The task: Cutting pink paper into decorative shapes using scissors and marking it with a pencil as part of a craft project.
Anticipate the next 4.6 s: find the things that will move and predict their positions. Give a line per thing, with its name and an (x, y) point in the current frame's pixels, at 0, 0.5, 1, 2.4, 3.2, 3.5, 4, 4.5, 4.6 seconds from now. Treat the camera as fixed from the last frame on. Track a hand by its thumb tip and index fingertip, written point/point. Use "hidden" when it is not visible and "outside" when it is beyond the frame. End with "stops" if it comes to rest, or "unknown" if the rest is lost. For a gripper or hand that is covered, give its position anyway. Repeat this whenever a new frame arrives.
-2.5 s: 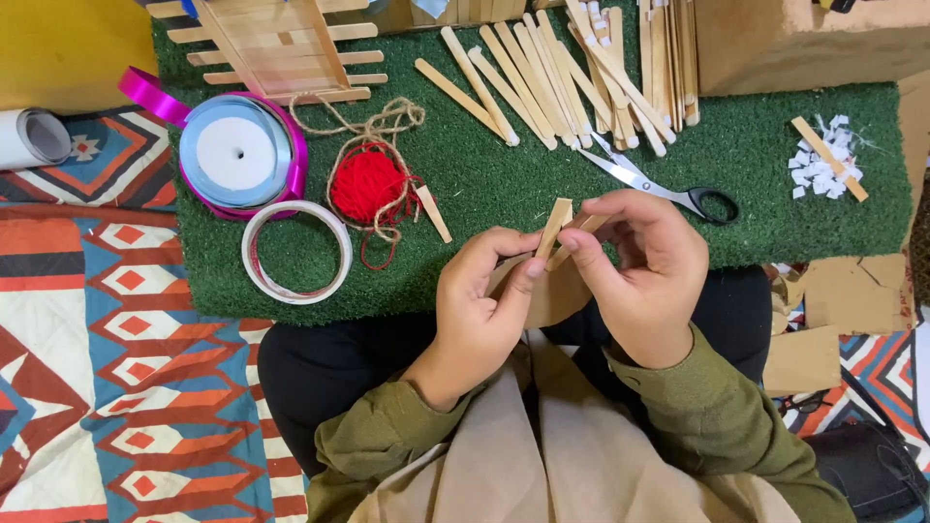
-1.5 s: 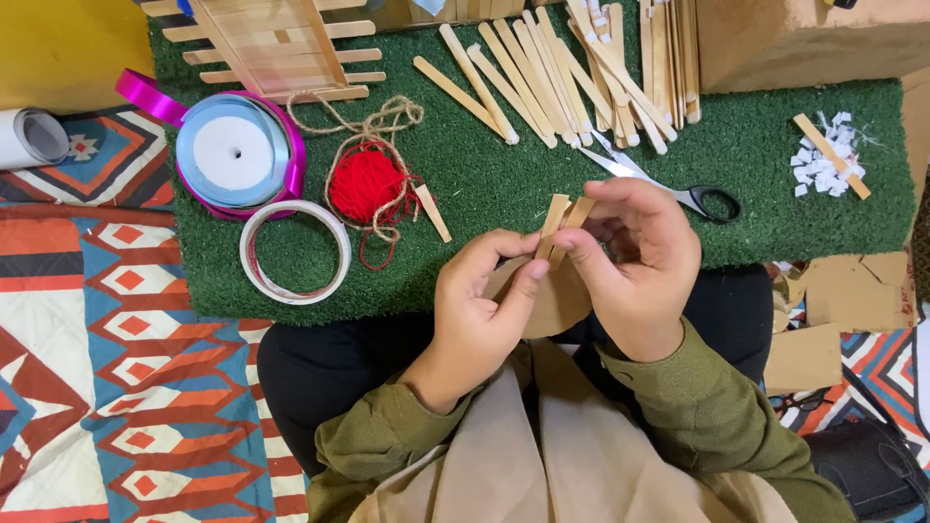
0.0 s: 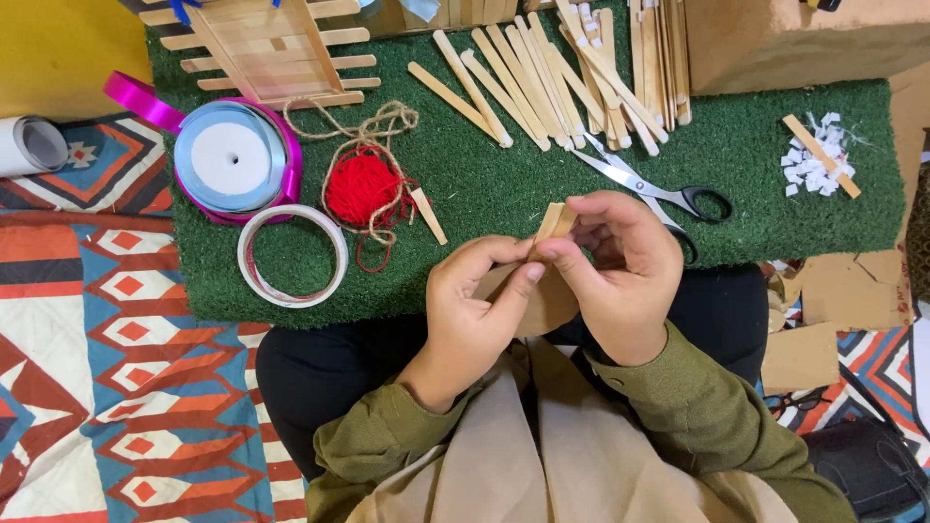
round cardboard disc: (535, 295) (536, 293) (542, 285) (557, 303) (540, 285) stops
short wooden craft stick: (546, 227) (543, 229) (543, 220) (566, 235) (546, 219) (553, 220) (548, 219) (539, 217) (539, 217)
short wooden craft stick: (562, 228) (558, 230) (580, 221) (580, 222) (600, 220) (586, 225) (585, 225) stops
left hand: (537, 261)/(531, 256) (540, 261)/(533, 248) (542, 254)/(539, 236) (553, 273)/(555, 253) (536, 252)/(534, 222) (542, 251)/(539, 222) (558, 258)/(539, 220) (552, 257)/(542, 242) (551, 256)/(543, 245)
right hand: (542, 245)/(576, 203) (562, 255)/(577, 169) (590, 214)/(583, 217) (582, 224)/(597, 218) (611, 208)/(611, 209) (591, 218)/(599, 216) (586, 219)/(596, 222) stops

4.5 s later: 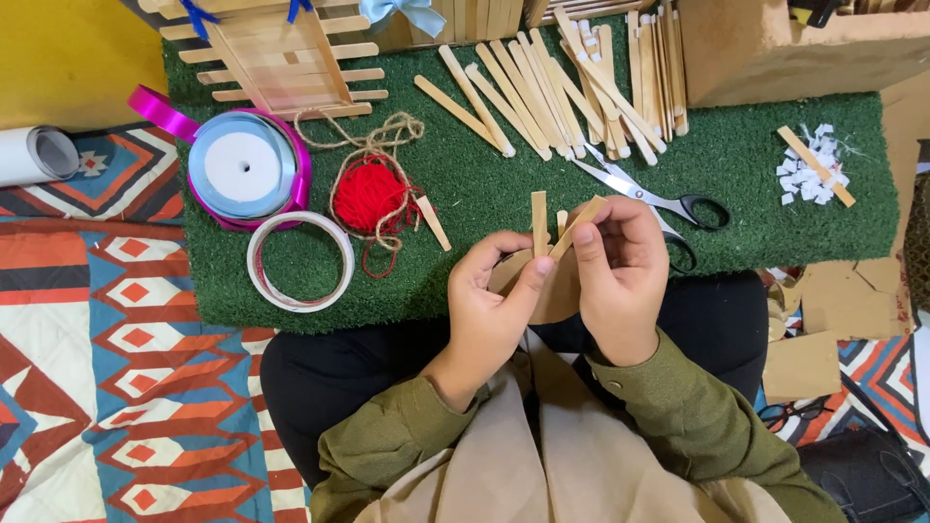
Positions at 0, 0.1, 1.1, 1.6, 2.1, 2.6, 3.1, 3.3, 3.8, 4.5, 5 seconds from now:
short wooden craft stick: (539, 224) (539, 224) (526, 227) (521, 242) (518, 247) (525, 219) (530, 217) (534, 220) (545, 227) (538, 221) (551, 219)
short wooden craft stick: (577, 227) (578, 227) (587, 234) (582, 252) (577, 251) (576, 243) (565, 225) stops
left hand: (551, 262)/(542, 248) (551, 261)/(543, 251) (541, 251)/(536, 254) (521, 257)/(528, 265) (520, 259)/(521, 265) (529, 250)/(522, 248) (529, 248)/(525, 243) (534, 248)/(530, 243) (547, 255)/(537, 245) (539, 253)/(528, 241) (545, 252)/(540, 241)
right hand: (586, 220)/(587, 224) (587, 220)/(588, 224) (600, 230)/(591, 224) (591, 248)/(594, 243) (588, 250)/(587, 245) (590, 239)/(587, 234) (572, 214)/(564, 214) (570, 217)/(560, 217) (567, 223)/(563, 214) (563, 227)/(562, 218) (571, 223)/(557, 207)

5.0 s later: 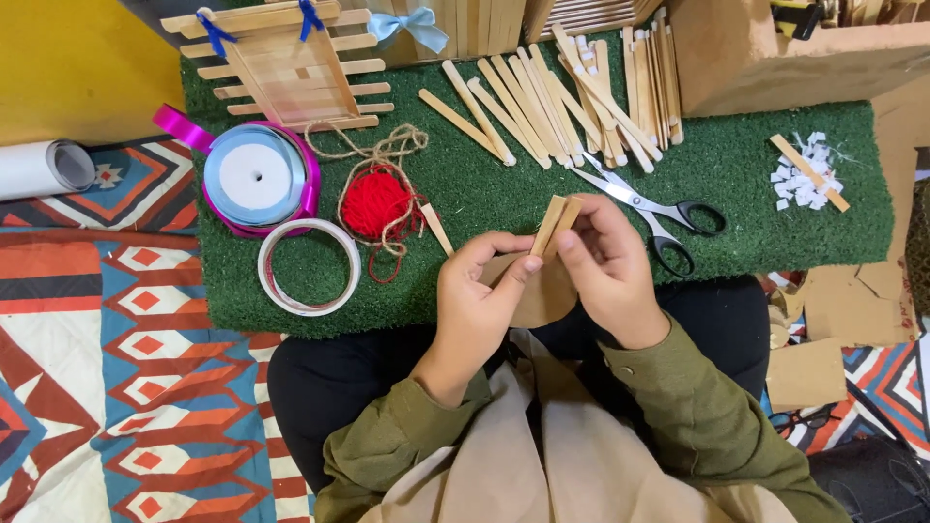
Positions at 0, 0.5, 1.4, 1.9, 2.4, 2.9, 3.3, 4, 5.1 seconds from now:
round cardboard disc: (538, 292) (539, 295) (532, 288) (538, 288) (541, 288) (536, 286) (534, 287) (535, 288) (492, 298)
short wooden craft stick: (548, 225) (545, 228) (540, 227) (539, 219) (540, 216) (539, 224) (529, 219) (530, 222) (586, 209)
short wooden craft stick: (562, 227) (560, 230) (555, 222) (551, 219) (554, 217) (557, 218) (549, 222) (550, 223) (590, 201)
left hand: (543, 257)/(538, 246) (540, 260)/(536, 244) (535, 255)/(527, 240) (536, 251)/(522, 230) (536, 245)/(526, 218) (516, 245)/(524, 226) (533, 252)/(516, 226) (519, 258)/(520, 220) (474, 271)/(469, 229)
right hand: (567, 229)/(554, 215) (567, 231)/(550, 220) (547, 249)/(548, 240) (543, 245)/(544, 243) (544, 245)/(549, 230) (545, 242)/(551, 238) (587, 222)/(556, 214) (593, 226)/(570, 214) (600, 178)/(609, 169)

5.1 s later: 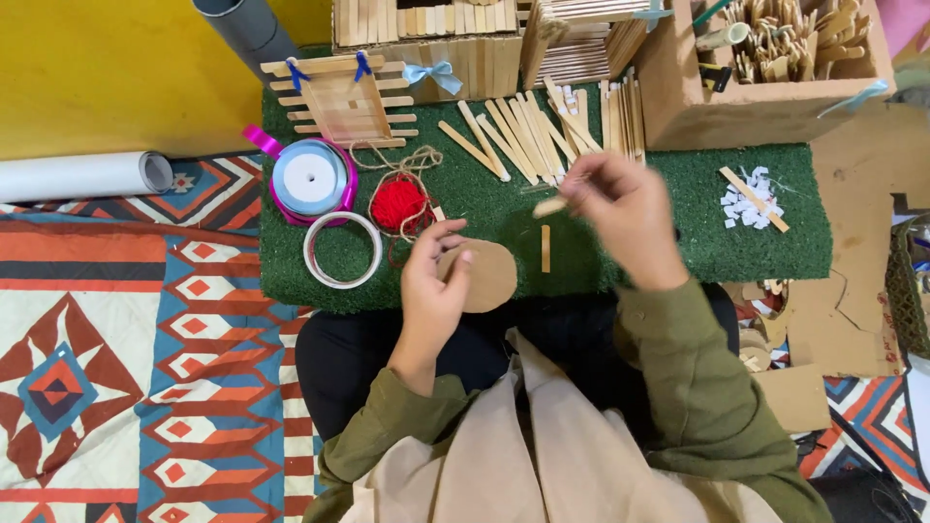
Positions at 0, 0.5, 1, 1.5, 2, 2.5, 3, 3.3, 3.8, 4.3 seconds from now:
round cardboard disc: (480, 276) (402, 281) (406, 281) (426, 278) (429, 278) (406, 278) (442, 278) (504, 244) (509, 230) (519, 235)
short wooden craft stick: (549, 206) (483, 206) (546, 129) (686, 162) (686, 182) (686, 182) (686, 182) hidden hidden hidden
short wooden craft stick: (554, 202) (482, 200) (548, 126) (686, 161) (692, 171) (692, 171) (692, 171) hidden hidden hidden
short wooden craft stick: (545, 248) (545, 248) (545, 248) (545, 248) (545, 248) (472, 208) (529, 199) (683, 159) hidden hidden
short tapered wooden craft stick: (439, 215) (439, 215) (439, 215) (439, 215) (439, 215) (439, 215) (535, 201) (688, 162) hidden hidden
rolled pink paper sheet: (876, 32) (876, 32) (876, 32) (876, 32) (876, 32) (876, 32) (876, 32) (876, 32) (876, 32) outside
left hand: (467, 255)/(463, 222) (372, 264)/(359, 247) (374, 266)/(362, 260) (400, 267)/(391, 253) (403, 264)/(392, 257) (375, 265)/(363, 264) (422, 269)/(409, 260) (488, 235)/(486, 206) (522, 242)/(506, 193) (534, 256)/(523, 199)
right hand: (559, 183)/(565, 177) (502, 195)/(497, 188) (564, 141)/(565, 140) (706, 183)/(711, 173) (673, 209)/(686, 183) (478, 234)/(476, 234) (550, 214)/(551, 212) (697, 175)/(704, 163) outside outside

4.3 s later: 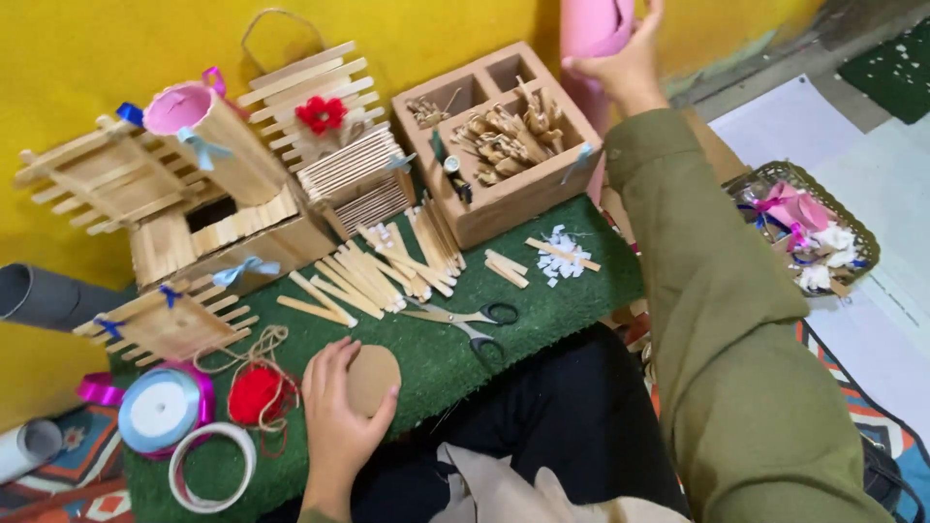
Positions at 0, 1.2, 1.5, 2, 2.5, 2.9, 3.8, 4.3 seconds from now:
round cardboard disc: (369, 379) (345, 385) (324, 393) (264, 428) (382, 433) (385, 395) (359, 361) (366, 361)
rolled pink paper sheet: (593, 44) (386, 251) (492, 384) (460, 387) (444, 413) (435, 407) (415, 401) (417, 405)
left hand: (393, 389)/(359, 347) (383, 387)/(326, 354) (370, 391)/(289, 367) (324, 419)/(218, 404) (415, 452)/(380, 389) (407, 410)/(365, 332) (372, 407)/(338, 390) (380, 406)/(360, 375)
right hand: (575, 60)/outside (544, 348)/(517, 220) (478, 426)/(461, 336) (428, 421)/(422, 324) (434, 358)/(428, 335) (422, 344)/(422, 329) (411, 357)/(385, 345) (381, 381)/(384, 345)

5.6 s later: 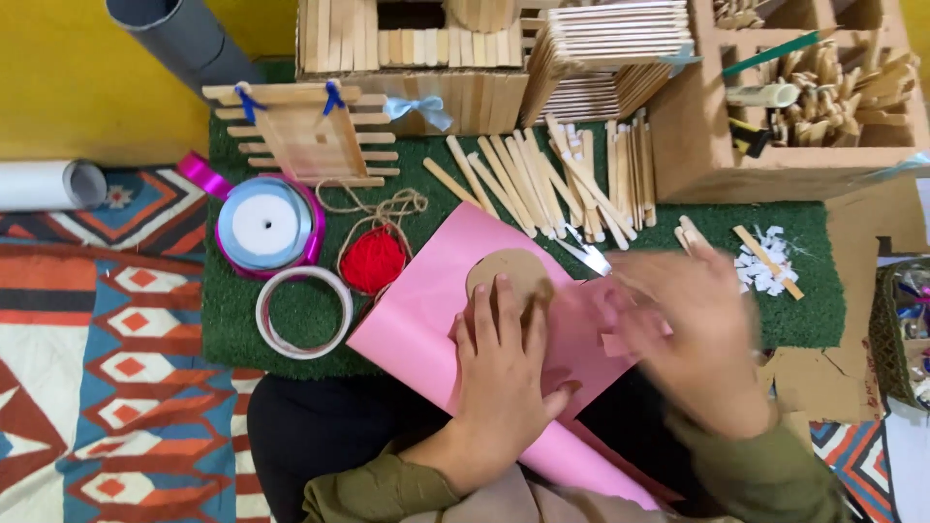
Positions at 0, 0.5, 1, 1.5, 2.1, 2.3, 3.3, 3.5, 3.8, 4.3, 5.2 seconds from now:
rolled pink paper sheet: (501, 334) (494, 335) (492, 333) (472, 332) stops
green pencil: (775, 54) (757, 56) (736, 220) (547, 209) (548, 214) (542, 209) (536, 202) (537, 203) (543, 201) (574, 197) (592, 203)
left hand: (576, 383)/(538, 293) (575, 386)/(533, 295) (572, 379)/(535, 293) (573, 379)/(531, 311) (574, 382)/(531, 299) (575, 382)/(535, 302) (575, 385)/(539, 296) stops
right hand: (625, 299)/(614, 264) (790, 47)/(786, 37) (738, 244)/(736, 214) (499, 245)/(502, 236) (494, 250)/(505, 239) (492, 249)/(500, 240) (491, 248)/(497, 239) (491, 249)/(495, 240) (498, 243)/(503, 236) (521, 233)/(530, 227) (534, 237)/(542, 231)

